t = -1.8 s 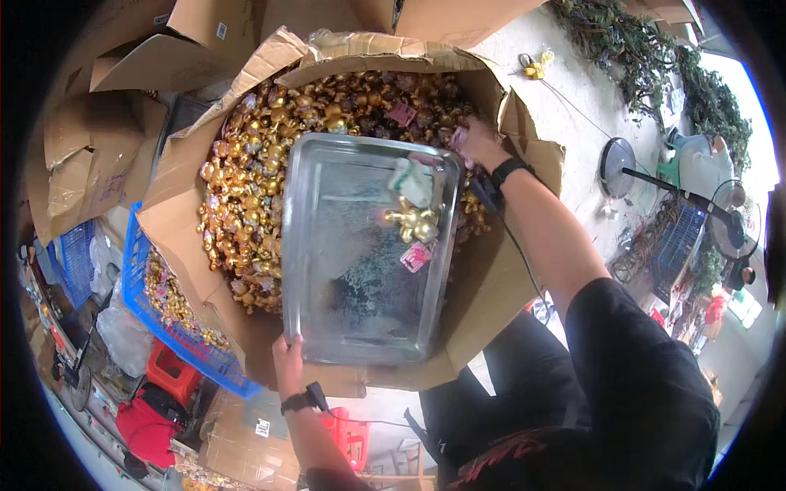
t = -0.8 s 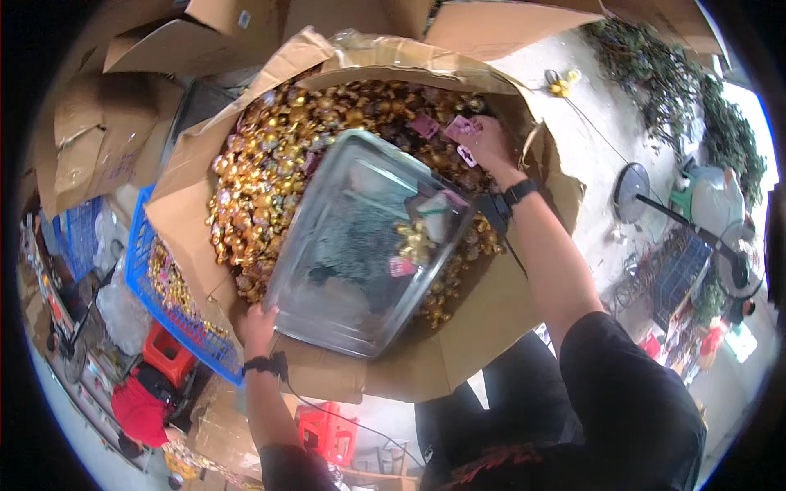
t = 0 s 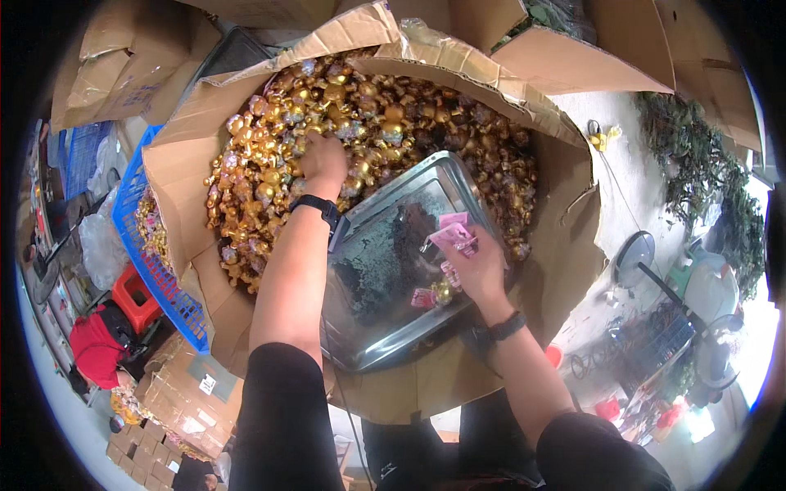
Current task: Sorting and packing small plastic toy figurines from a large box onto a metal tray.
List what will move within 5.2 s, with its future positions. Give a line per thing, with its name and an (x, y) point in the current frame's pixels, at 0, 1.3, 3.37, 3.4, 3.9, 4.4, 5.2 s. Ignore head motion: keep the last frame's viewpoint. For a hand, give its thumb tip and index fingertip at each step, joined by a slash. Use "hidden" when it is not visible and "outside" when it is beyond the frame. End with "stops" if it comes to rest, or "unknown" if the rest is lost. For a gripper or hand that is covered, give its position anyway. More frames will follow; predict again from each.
bunch of pink tags: (453, 233) (375, 265) (407, 275) stops
gold bear figurine: hidden hidden hidden hidden (293, 279) (268, 267) (335, 278)
pink card tag: hidden hidden (407, 248) (405, 244) (363, 241) (360, 259) (369, 292)
left hand: (337, 152)/(330, 145) (333, 298)/(327, 291) (295, 306)/(286, 300) (293, 305)/(284, 300) (293, 265)/(288, 274) (257, 288)/(254, 270) (361, 314)/(340, 292)
right hand: (445, 241)/(459, 233) (392, 293)/(415, 251) (419, 235)/(418, 219) (419, 236)/(417, 220) (352, 231)/(346, 220) (348, 255)/(342, 246) (371, 297)/(362, 289)

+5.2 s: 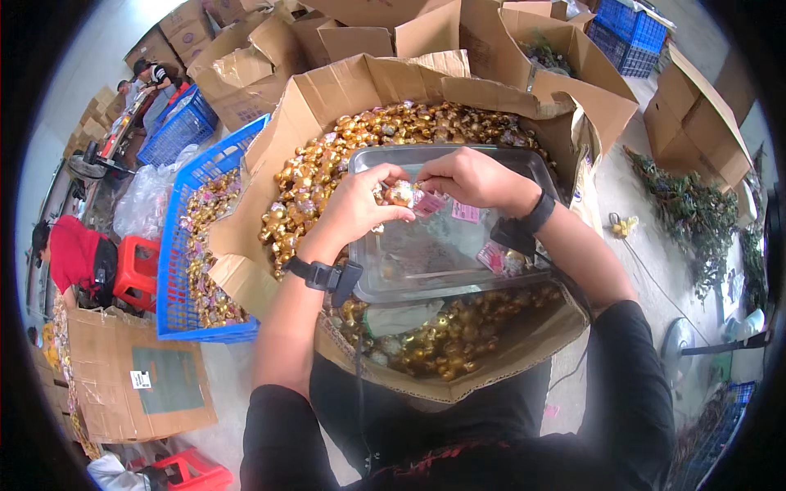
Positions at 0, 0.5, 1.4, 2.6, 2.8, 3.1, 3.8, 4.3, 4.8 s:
gold bear figurine: (395, 194) (395, 193) (411, 205) (457, 172) stops
gold bear figurine: hidden hidden hidden hidden (316, 181) (338, 146) (409, 168) stops
pink card tag: (427, 201) (430, 203) (435, 214) (437, 180) stops
pink card tag: hidden hidden hidden (479, 179) (477, 178) (478, 178) (466, 177) (454, 176) (458, 176)
left hand: (413, 217)/(403, 179) (411, 213)/(403, 178) (411, 219)/(415, 188) (326, 206)/(313, 200) (316, 174)/(307, 169) (315, 144)/(316, 147) (391, 166)/(403, 159) stops
right hand: (432, 190)/(425, 181) (429, 190)/(430, 182) (430, 203)/(427, 198) (498, 202)/(495, 198) (501, 208)/(498, 199) (497, 207)/(495, 202) (447, 156)/(448, 157) (447, 159)/(433, 148) (448, 160)/(436, 141)

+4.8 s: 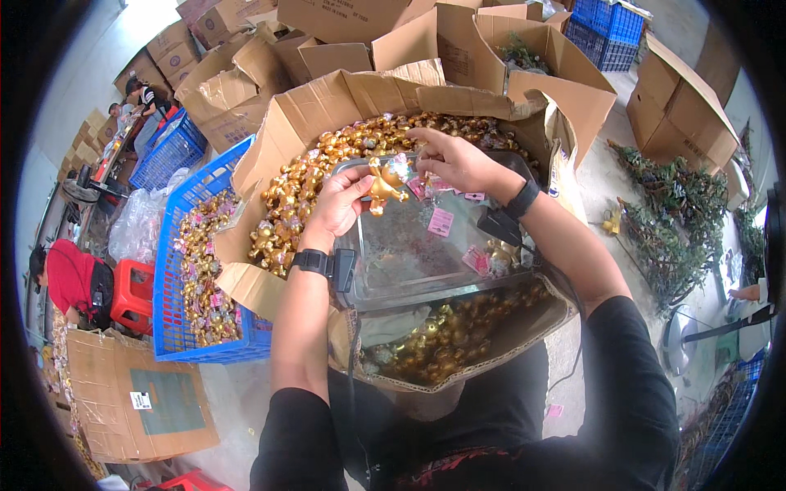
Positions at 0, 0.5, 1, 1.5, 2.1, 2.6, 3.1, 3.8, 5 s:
gold bear figurine: (386, 182) (385, 181) (385, 184) (386, 183) (391, 185) (387, 188) (393, 195) (413, 211) (413, 211)
pink card tag: (436, 182) (431, 177) (429, 186) (431, 190) (427, 190) (422, 195) hidden hidden hidden
pink card tag: hidden hidden hidden hidden hidden hidden hidden (463, 181) (434, 149)
left hand: (367, 177)/(377, 170) (371, 176)/(378, 169) (372, 174)/(376, 170) (374, 175)/(376, 171) (374, 171)/(379, 170) (373, 172)/(381, 173) (383, 176)/(384, 178) (315, 223)/(300, 207) (317, 220)/(309, 218)
right hand: (425, 167)/(412, 149) (423, 170)/(417, 159) (423, 177)/(418, 169) (423, 178)/(418, 170) (423, 181)/(418, 168) (408, 192)/(421, 165) (440, 150)/(446, 143) (472, 181)/(479, 175) (446, 108)/(416, 133)

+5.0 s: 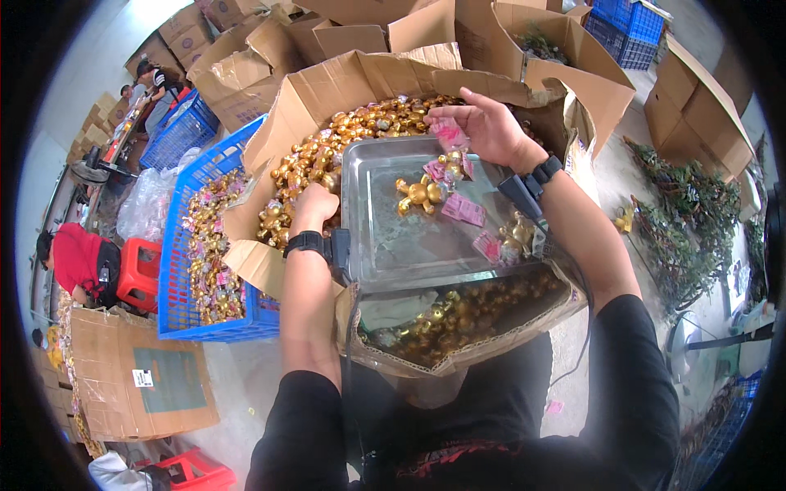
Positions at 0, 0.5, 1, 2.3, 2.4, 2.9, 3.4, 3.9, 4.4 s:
gold bear figurine: hidden (380, 129) (408, 142) (391, 134) (391, 133) (406, 149) (415, 150) stops
pink card tag: (448, 133) (469, 159) (448, 177) (432, 163) (433, 154) (437, 169) stops
left hand: (328, 200)/(320, 198) (387, 143)/(387, 144) (428, 160)/(427, 147) (415, 149)/(413, 145) (402, 146)/(404, 146) (412, 162)/(407, 134) (418, 166)/(415, 131) (410, 170)/(412, 131) (404, 168)/(411, 129)
right hand: (462, 92)/(431, 116) (447, 121)/(447, 130) (431, 147)/(427, 142) (423, 137)/(422, 139) (438, 114)/(429, 124) (441, 138)/(440, 130) (437, 126)/(441, 137) (419, 154)/(448, 146) (437, 126)/(433, 140)

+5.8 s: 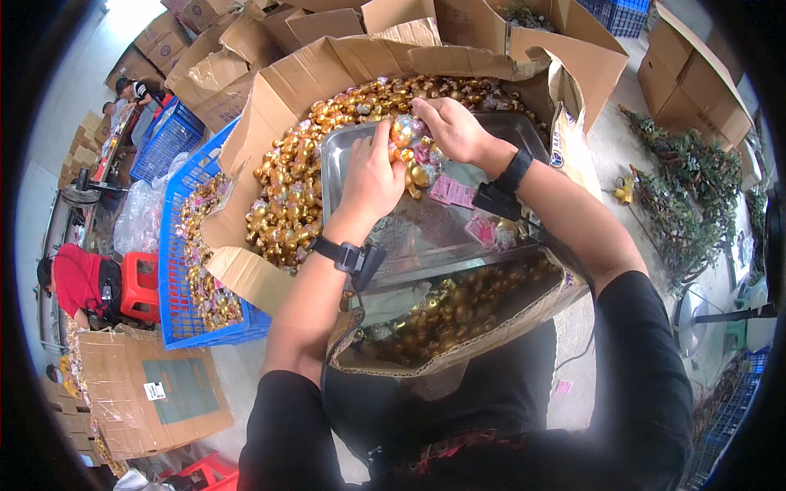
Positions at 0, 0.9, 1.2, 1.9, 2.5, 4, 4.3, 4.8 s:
metal tray: (432, 203) (432, 203) (432, 203) (432, 203) (432, 203) (421, 184) (450, 182) (450, 182)
gold bear figurine: (404, 137) (386, 140) (383, 154) stops
pink card tag: hidden hidden hidden hidden hidden (388, 126) (429, 117) (428, 131)
left hand: (396, 160)/(389, 121) (386, 162)/(374, 129) (367, 153)/(357, 127) (360, 78)/(354, 88) (366, 89)/(346, 101) (358, 163)/(332, 138) (300, 233)/(287, 215) (300, 249)/(286, 247)
right hand: (417, 102)/(427, 126) (416, 106)/(437, 116) (452, 137)/(463, 142) (483, 153)/(483, 157) (459, 175)/(458, 175) (421, 103)/(412, 111) (417, 97)/(409, 105) (409, 111)/(410, 125)

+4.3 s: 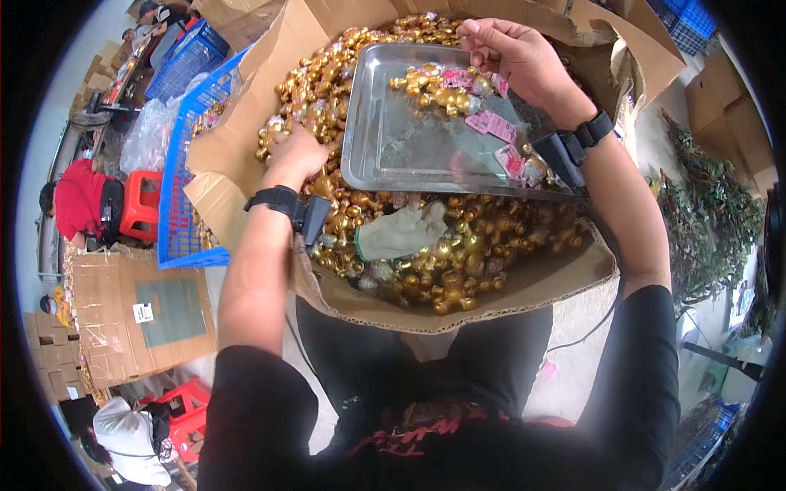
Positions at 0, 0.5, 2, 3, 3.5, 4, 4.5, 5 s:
gold bear figurine: hidden (311, 199) (405, 56) (410, 57) (416, 64) (408, 58) stops
pink card tag: (481, 52) (477, 66) hidden (478, 134) (485, 128) (491, 122) (458, 104) hidden
left hand: (317, 153)/(305, 133) (314, 170)/(299, 166) (375, 32)/(392, 33) (384, 25)/(414, 23) (382, 33)/(406, 31) (373, 32)/(394, 30) (370, 32)/(395, 28) (370, 30)/(405, 22)
right hand: (473, 29)/(462, 36) (461, 41)/(459, 57) (438, 75)/(448, 76) (443, 79)/(451, 95) (436, 86)/(453, 84) (441, 72)/(455, 73) (436, 64)/(440, 77) (418, 80)/(450, 78)

